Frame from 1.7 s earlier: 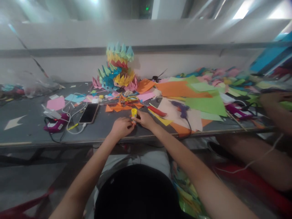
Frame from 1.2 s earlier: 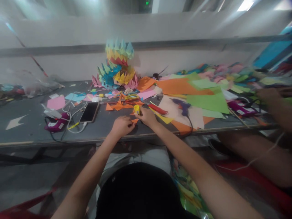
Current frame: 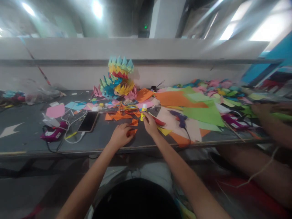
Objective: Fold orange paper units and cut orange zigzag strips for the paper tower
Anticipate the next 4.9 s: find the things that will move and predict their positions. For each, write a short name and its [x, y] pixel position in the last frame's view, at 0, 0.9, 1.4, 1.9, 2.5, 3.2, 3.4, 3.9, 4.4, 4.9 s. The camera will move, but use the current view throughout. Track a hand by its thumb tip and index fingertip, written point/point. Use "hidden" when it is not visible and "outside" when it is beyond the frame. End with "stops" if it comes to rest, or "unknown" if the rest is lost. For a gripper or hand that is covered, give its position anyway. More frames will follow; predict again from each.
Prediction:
folded orange paper unit: [134, 122] [134, 122] [134, 122] [134, 122] [133, 123] [144, 126] [140, 130] [138, 130] [138, 129] [136, 128]
left hand: [133, 133]/[133, 130] [135, 136]/[133, 131] [133, 133]/[133, 134] [131, 131]/[130, 133] [134, 135]/[131, 133] [129, 129]/[130, 124] [129, 129]/[129, 128] stops
right hand: [144, 117]/[140, 111] [143, 120]/[146, 113] [145, 120]/[142, 120] [138, 124]/[133, 121] [137, 123]/[135, 121] [148, 126]/[145, 125] [144, 129]/[142, 129] [140, 128]/[138, 127] [137, 135]/[136, 127] [137, 130]/[137, 128]

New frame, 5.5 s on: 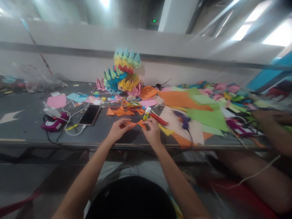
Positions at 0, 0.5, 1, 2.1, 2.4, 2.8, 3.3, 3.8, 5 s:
folded orange paper unit: [141, 123] [141, 129] [143, 129] [140, 124] [139, 124] [139, 125] [140, 130] hidden [135, 129]
left hand: [131, 125]/[131, 121] [130, 124]/[130, 121] [131, 124]/[131, 122] [132, 126]/[133, 124] [132, 127]/[133, 125] [133, 128]/[133, 125] [134, 130]/[137, 126] [131, 128]/[136, 124] [125, 127]/[126, 129]
right hand: [144, 125]/[142, 124] [141, 135]/[140, 128] [144, 131]/[146, 128] [137, 128]/[138, 124] [135, 126]/[137, 123] [135, 127]/[140, 123] [140, 131]/[138, 132] [137, 129]/[136, 131] [134, 130]/[134, 130]

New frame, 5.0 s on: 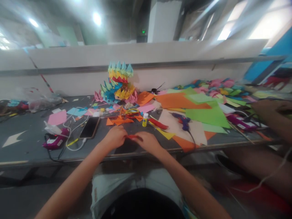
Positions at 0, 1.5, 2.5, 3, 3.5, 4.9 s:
yellow glue stick: [145, 120] [147, 120] [133, 128] [131, 127] [143, 121] [136, 128]
folded orange paper unit: [129, 137] [123, 136] [110, 142] [109, 141] hidden [116, 133]
folded orange paper unit: [135, 137] [129, 135] [128, 136] [128, 135] [131, 135] [132, 136]
left hand: [124, 136]/[125, 138] [125, 130]/[126, 130] [129, 138]/[130, 139] [129, 138]/[130, 139] [129, 136]/[130, 130] [131, 139]/[131, 139]
right hand: [133, 139]/[133, 138] [145, 122]/[144, 118] [130, 130]/[132, 128] [129, 130]/[132, 128] [141, 119]/[141, 119] [133, 131]/[135, 129]

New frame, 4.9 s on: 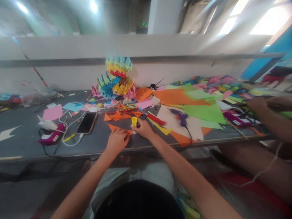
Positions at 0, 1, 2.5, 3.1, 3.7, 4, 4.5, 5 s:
yellow glue stick: [134, 123] [146, 114] [139, 116] stops
folded orange paper unit: [113, 128] [113, 128] hidden hidden [106, 130] hidden hidden hidden
folded orange paper unit: [130, 132] [131, 133] [125, 129] [124, 128] [124, 128] [124, 129] [125, 130] [126, 127]
folded orange paper unit: hidden hidden [118, 116] [126, 116] [135, 121] [137, 123] [137, 125] [136, 126]
left hand: [128, 135]/[129, 135] [129, 135]/[129, 133] [120, 128]/[124, 124] [126, 115]/[126, 116] [130, 124]/[130, 118] [122, 129]/[122, 128] [124, 131]/[122, 130] [125, 127]/[125, 128]
right hand: [131, 126]/[133, 125] [143, 115]/[145, 108] [143, 125]/[141, 125] [145, 125]/[142, 126] [137, 123]/[135, 122] [138, 124]/[137, 124] [137, 128]/[137, 128] [137, 129]/[138, 130]

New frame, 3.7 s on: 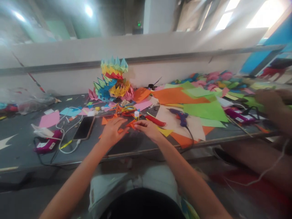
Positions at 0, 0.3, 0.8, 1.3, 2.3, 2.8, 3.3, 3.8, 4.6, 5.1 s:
folded orange paper unit: [121, 131] [122, 132] [123, 134] [124, 130] [128, 134] [130, 133] [131, 133] [131, 136] hidden hidden
folded orange paper unit: [132, 124] [135, 126] [135, 128] [133, 130] [134, 132] [137, 132] [137, 131] [135, 135] [126, 133] [126, 133]
left hand: [127, 127]/[127, 121] [120, 133]/[120, 131] [122, 135]/[120, 133] [123, 130]/[123, 132] [130, 133]/[129, 136] [132, 133]/[129, 137] [132, 134]/[132, 136] [132, 136]/[132, 138] [122, 128]/[122, 123] [125, 132]/[124, 133]
right hand: [134, 126]/[132, 124] [136, 126]/[135, 127] [135, 130]/[136, 131] [135, 132]/[136, 133] [136, 131]/[136, 132] [136, 130]/[137, 132] [135, 133]/[136, 128] [139, 135]/[133, 136] [143, 125]/[145, 120] [141, 115]/[140, 112]

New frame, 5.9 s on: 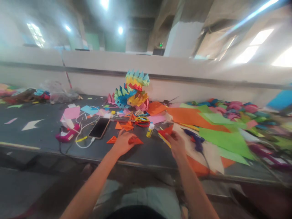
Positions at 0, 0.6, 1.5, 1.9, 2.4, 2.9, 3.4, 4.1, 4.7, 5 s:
yellow glue stick: [150, 130] [150, 130] [150, 129] [150, 128] [140, 137] [138, 138] [141, 136] [151, 133] [142, 134] [152, 133]
folded orange paper unit: [166, 131] [161, 140] [155, 140] [155, 140] [155, 140] [155, 140] [155, 140] hidden hidden hidden
right hand: [165, 132]/[165, 130] [156, 140]/[156, 138] [157, 139]/[148, 130] [148, 130]/[148, 129] [136, 137]/[139, 137] [134, 138]/[137, 137] [137, 137]/[140, 138] [148, 130]/[148, 134] [139, 135]/[141, 134] [148, 130]/[149, 134]

